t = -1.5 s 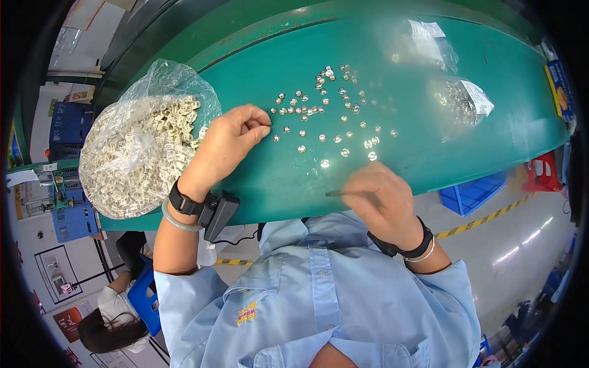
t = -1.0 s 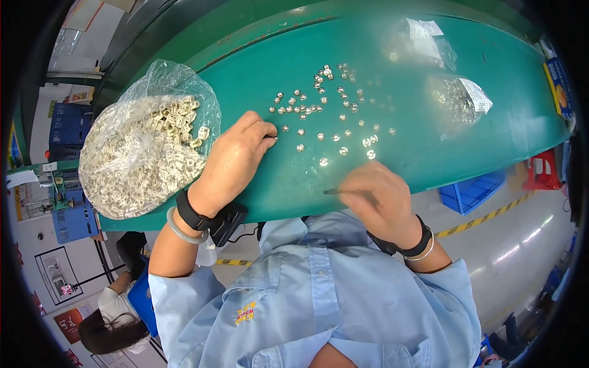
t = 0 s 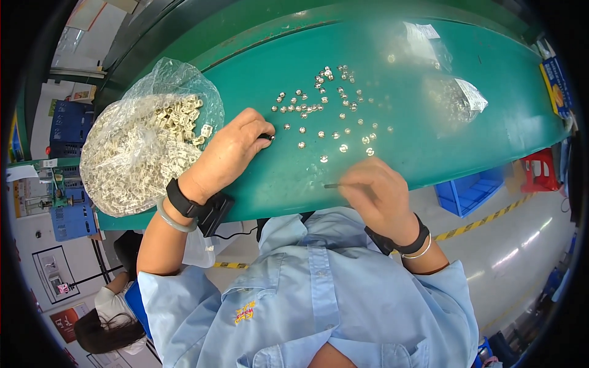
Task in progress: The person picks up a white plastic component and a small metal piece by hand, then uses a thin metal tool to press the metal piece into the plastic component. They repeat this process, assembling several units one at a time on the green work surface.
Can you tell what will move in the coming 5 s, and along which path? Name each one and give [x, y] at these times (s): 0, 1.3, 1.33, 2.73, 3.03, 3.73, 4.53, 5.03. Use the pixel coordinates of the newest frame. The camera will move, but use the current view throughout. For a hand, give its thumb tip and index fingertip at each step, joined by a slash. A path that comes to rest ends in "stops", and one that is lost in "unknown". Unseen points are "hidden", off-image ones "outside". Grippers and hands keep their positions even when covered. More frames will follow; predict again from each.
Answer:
left hand: [266, 144]/[270, 132] [280, 129]/[283, 119] [280, 129]/[284, 118] [293, 130]/[299, 121] [288, 123]/[291, 117] [264, 146]/[266, 136] [273, 134]/[275, 126] [208, 142]/[207, 130]
right hand: [342, 190]/[346, 182] [339, 190]/[345, 183] [338, 190]/[345, 183] [338, 193]/[343, 184] [336, 191]/[344, 184] [339, 192]/[343, 185] [324, 192]/[324, 184] [336, 187]/[331, 182]

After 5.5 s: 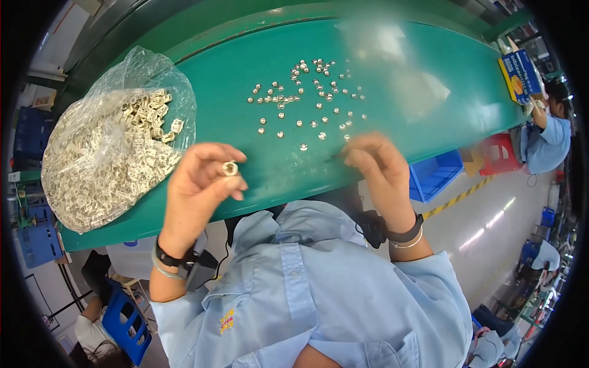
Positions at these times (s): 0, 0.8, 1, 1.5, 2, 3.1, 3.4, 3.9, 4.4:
thin metal tweezers: [341, 155] [354, 138] [330, 136] [328, 136] [328, 137] [277, 167] stops
white plastic component: [230, 168] [264, 172] [265, 172] [266, 175] hidden [276, 167] stops
small round metal piece: [322, 135] [322, 135] [324, 136] [323, 137] [324, 137] [267, 171] [266, 171] [273, 169] [273, 169]
left hand: [237, 176]/[234, 159] [270, 185]/[267, 160] [270, 185]/[267, 161] [272, 186]/[267, 167] unknown
right hand: [350, 158]/[345, 153] [364, 134]/[360, 128] [340, 134]/[340, 127] [337, 135]/[338, 129] [333, 136]/[338, 131] [290, 165]/[286, 158] [287, 166]/[283, 159] [288, 167]/[283, 162] [283, 167]/[281, 161]

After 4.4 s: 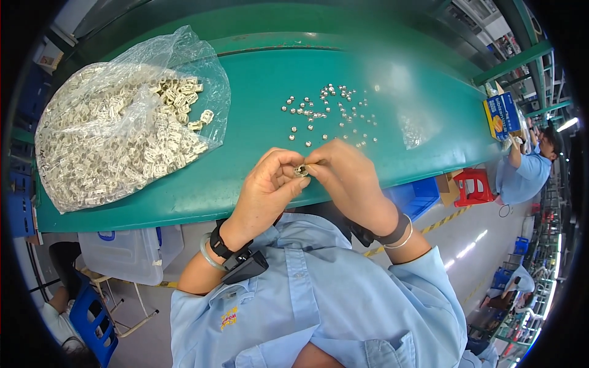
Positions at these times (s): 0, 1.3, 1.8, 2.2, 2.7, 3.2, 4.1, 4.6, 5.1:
thin metal tweezers: [307, 167] [311, 167] [309, 171] [301, 172] [314, 174] [303, 176] [324, 170] [309, 163] [306, 164]
white plastic component: [301, 170] [296, 172] [297, 170] [292, 174] [299, 171] [295, 175] [295, 170] [284, 157] [287, 157]
left hand: [304, 182]/[304, 165] [300, 182]/[299, 164] [300, 180]/[300, 162] [298, 183]/[298, 164] [302, 182]/[301, 163] [301, 180]/[302, 165] [299, 180]/[299, 163] [271, 154]/[284, 145] [274, 156]/[285, 145]
right hand: [312, 170]/[313, 164] [307, 172]/[307, 167] [315, 181]/[317, 173] [307, 180]/[306, 172] [325, 177]/[325, 170] [311, 181]/[309, 174] [335, 178]/[335, 169] [320, 171]/[320, 161] [314, 176]/[316, 163]

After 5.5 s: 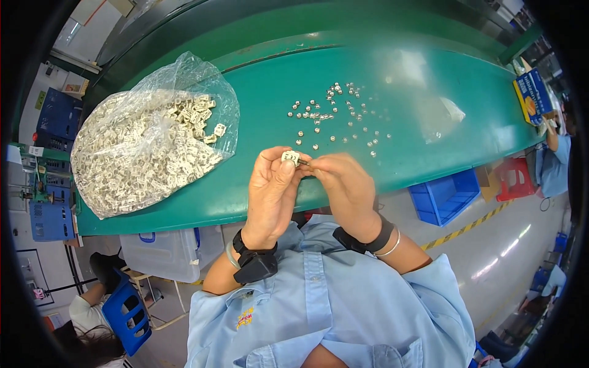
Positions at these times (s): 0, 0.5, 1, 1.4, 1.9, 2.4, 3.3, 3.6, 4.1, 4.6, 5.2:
thin metal tweezers: [305, 163] [311, 169] [299, 173] [303, 173] [295, 175] [290, 176] [292, 174] [293, 174] [305, 174] [299, 184] [286, 180]
white plastic component: [291, 158] [293, 169] [293, 172] [292, 177] [292, 179] [288, 180] [289, 178] [289, 177] [278, 183] [282, 184] [265, 174]
small round metal piece: hidden [293, 168] hidden hidden hidden hidden hidden hidden [279, 183] [282, 184] hidden
left hand: [288, 163]/[290, 148] [296, 172]/[289, 158] [293, 179]/[291, 164] [294, 183]/[293, 168] [294, 184]/[293, 169] [293, 183]/[293, 168] [299, 181]/[298, 169] [293, 180]/[293, 168] [284, 189]/[288, 173] [284, 191]/[287, 175] [250, 176]/[264, 166]
right hand: [317, 173]/[315, 163] [322, 174]/[317, 166] [305, 180]/[306, 170] [308, 179]/[310, 169] [314, 184]/[312, 178] [311, 183]/[307, 178] [317, 183]/[312, 180] [306, 178]/[314, 176] [321, 180]/[321, 170] [315, 189]/[315, 181] [300, 188]/[301, 178]

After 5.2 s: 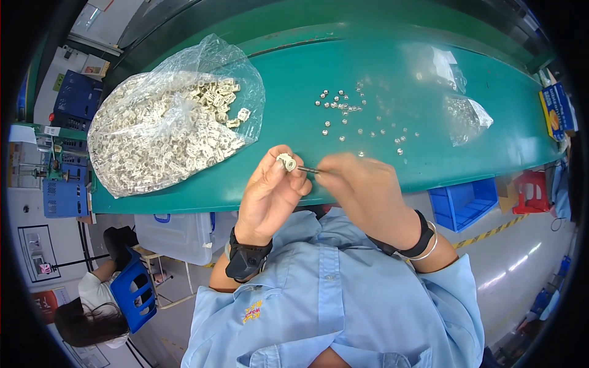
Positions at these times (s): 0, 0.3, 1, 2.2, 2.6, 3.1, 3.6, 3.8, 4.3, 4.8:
thin metal tweezers: [309, 170] [305, 170] [313, 171] [310, 169] [313, 171] [324, 165] [315, 158] [311, 168] [335, 158] [310, 159]
white plastic component: [287, 162] [288, 163] [296, 165] [294, 159] [298, 159] [311, 152] [301, 146] [284, 139] [285, 146] [298, 155]
left hand: [272, 163]/[287, 154] [276, 163]/[291, 149] [299, 172]/[305, 159] [283, 160]/[301, 155] [297, 165]/[309, 157] [309, 160]/[329, 156] [296, 152]/[318, 145] [272, 142]/[293, 132] [270, 141]/[287, 134] [284, 148]/[301, 147]
right hand: [323, 179]/[324, 169] [314, 180]/[319, 171] [322, 180]/[325, 176] [314, 177]/[319, 169] [322, 179]/[320, 173] [327, 174]/[324, 165] [323, 165]/[309, 163] [323, 164]/[317, 154] [336, 162]/[337, 150] [323, 168]/[326, 158]

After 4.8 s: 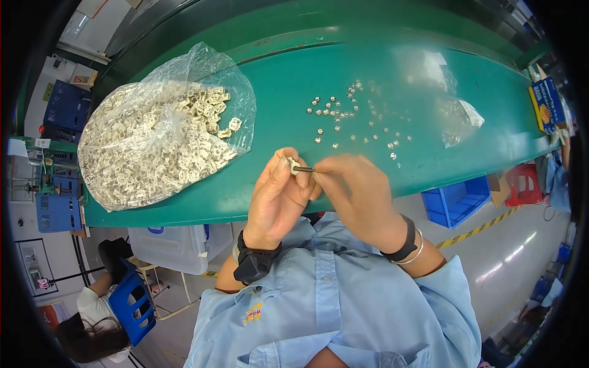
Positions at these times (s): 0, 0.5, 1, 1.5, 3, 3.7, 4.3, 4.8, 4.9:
thin metal tweezers: [306, 169] [308, 179] [300, 181] [301, 176] hidden [333, 174] [344, 171] [349, 173] [350, 167]
white plastic component: [293, 166] [297, 173] [290, 168] [289, 166] [308, 179] [293, 167] [290, 167] [271, 163] [272, 174]
small round metal piece: hidden hidden hidden hidden [306, 178] hidden hidden [294, 173] [294, 173]
left hand: [278, 159]/[295, 157] [286, 164]/[301, 164] [278, 158]/[298, 157] [273, 153]/[297, 153] [317, 183]/[310, 152] [303, 171]/[296, 155] [285, 175]/[294, 158] [272, 173]/[267, 157] [274, 183]/[271, 172]
right hand: [318, 178]/[321, 168] [324, 188]/[322, 181] [310, 193]/[314, 183] [311, 189]/[312, 179] [321, 188]/[310, 185] [343, 184]/[336, 168] [352, 182]/[348, 167] [359, 180]/[353, 162] [359, 183]/[353, 164]

